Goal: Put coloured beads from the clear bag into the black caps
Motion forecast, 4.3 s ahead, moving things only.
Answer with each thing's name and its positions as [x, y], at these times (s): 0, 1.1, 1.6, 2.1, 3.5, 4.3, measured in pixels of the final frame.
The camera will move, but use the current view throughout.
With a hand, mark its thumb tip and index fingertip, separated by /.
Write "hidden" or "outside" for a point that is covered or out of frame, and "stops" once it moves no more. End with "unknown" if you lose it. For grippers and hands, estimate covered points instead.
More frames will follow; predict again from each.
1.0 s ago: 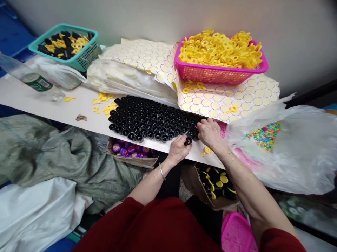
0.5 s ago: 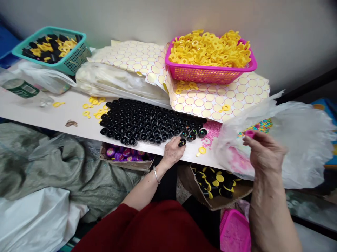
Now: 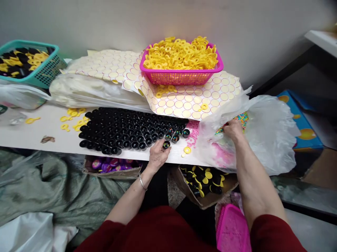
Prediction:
small pink scoop: hidden [186, 127] [223, 124] [221, 128] [179, 127] [223, 130]

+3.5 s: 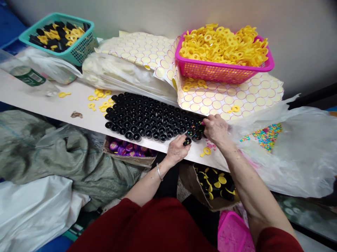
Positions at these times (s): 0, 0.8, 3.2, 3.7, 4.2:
small pink scoop: [203, 124] [251, 136] [262, 138] [257, 135] [264, 128]
left hand: [189, 144]/[189, 139] [189, 144]/[189, 137] [202, 123]/[203, 121] [205, 106]/[206, 107] [207, 100]/[204, 102]
right hand: [207, 125]/[204, 124] [250, 139]/[251, 138] [259, 141]/[262, 143] [256, 137]/[253, 137] [257, 130]/[263, 129]

